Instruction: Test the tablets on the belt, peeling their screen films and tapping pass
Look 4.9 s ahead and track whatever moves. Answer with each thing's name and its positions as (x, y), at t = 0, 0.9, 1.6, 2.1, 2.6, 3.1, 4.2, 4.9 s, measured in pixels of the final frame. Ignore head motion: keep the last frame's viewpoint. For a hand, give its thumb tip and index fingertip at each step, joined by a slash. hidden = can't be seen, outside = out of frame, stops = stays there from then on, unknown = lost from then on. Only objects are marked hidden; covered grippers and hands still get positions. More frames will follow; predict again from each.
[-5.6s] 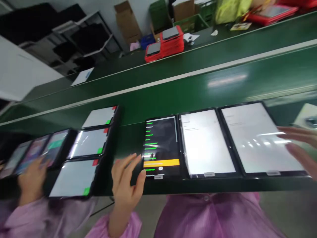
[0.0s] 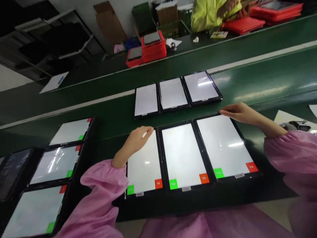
clear screen film: (226, 145) (227, 146) (220, 119) (222, 112) (225, 140) (242, 208) (228, 152) (228, 152)
clear screen film: hidden hidden hidden hidden (188, 161) (186, 161) (182, 164) (179, 119)
left hand: (152, 129)/(152, 131) (219, 152)/(214, 151) (205, 119)/(199, 120) (204, 105)/(194, 107) (193, 135)/(192, 134) (188, 133)/(188, 136) (151, 143)/(156, 145) (150, 134)/(155, 132)

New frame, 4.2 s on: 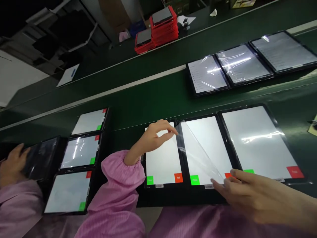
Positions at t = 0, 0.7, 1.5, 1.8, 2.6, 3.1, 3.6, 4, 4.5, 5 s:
clear screen film: (201, 155) (201, 106) (207, 153) hidden hidden hidden hidden hidden hidden hidden
clear screen film: hidden (164, 152) (163, 204) (166, 216) (168, 153) (159, 105) (155, 105) (158, 120) (164, 153) (163, 154)
left hand: (172, 132)/(176, 134) (167, 124)/(170, 122) outside outside (149, 132)/(154, 125) (133, 128)/(144, 121) (145, 158)/(143, 146) (144, 164)/(145, 155) (132, 170)/(143, 161) (149, 183)/(137, 172)
right hand: (230, 197)/(221, 200) (218, 94)/(226, 92) unknown

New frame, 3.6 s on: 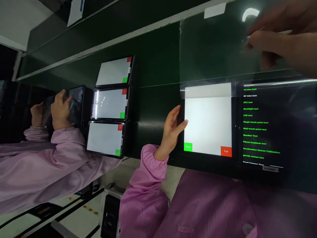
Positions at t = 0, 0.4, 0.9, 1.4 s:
clear screen film: (211, 50) (207, 76) (205, 120) (203, 121)
left hand: (187, 120)/(179, 108) (181, 127)/(178, 118) (169, 131)/(176, 124) (186, 146)/(173, 133)
right hand: (249, 37)/(244, 46) (243, 74)/(235, 76) (235, 138)/(215, 120) outside

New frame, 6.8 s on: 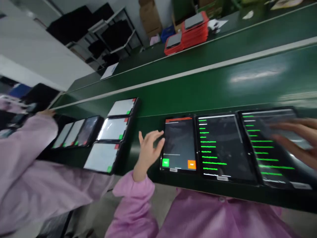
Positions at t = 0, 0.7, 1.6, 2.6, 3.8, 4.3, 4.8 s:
black tablet: (223, 147) (223, 147) (223, 147) (223, 147) (223, 147) (221, 94) (221, 83)
black tablet: (102, 157) (102, 157) (102, 157) (102, 157) (102, 157) (113, 154) (123, 152)
black tablet: (113, 129) (113, 129) (113, 129) (113, 129) (113, 129) (113, 129) (122, 125)
black tablet: (122, 107) (122, 107) (122, 107) (122, 107) (122, 107) (122, 107) (112, 112)
left hand: (160, 139)/(161, 135) (208, 133)/(206, 134) (166, 127)/(169, 125) (211, 174)/(214, 180) (167, 142)/(163, 135) unknown
right hand: (268, 137)/(260, 125) (261, 126)/(258, 123) (207, 131)/(208, 128) (281, 190)/(269, 183) (225, 214)/(209, 199) unknown

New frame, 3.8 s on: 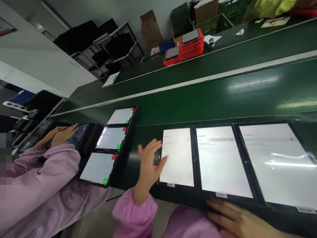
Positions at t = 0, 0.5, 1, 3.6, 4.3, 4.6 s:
black tablet: (223, 161) (221, 102) (221, 91) stops
black tablet: (98, 168) (111, 165) (121, 164) (179, 155) stops
black tablet: (111, 138) (111, 138) (122, 134) (210, 157) stops
black tablet: (121, 116) (121, 116) (112, 121) (272, 165) stops

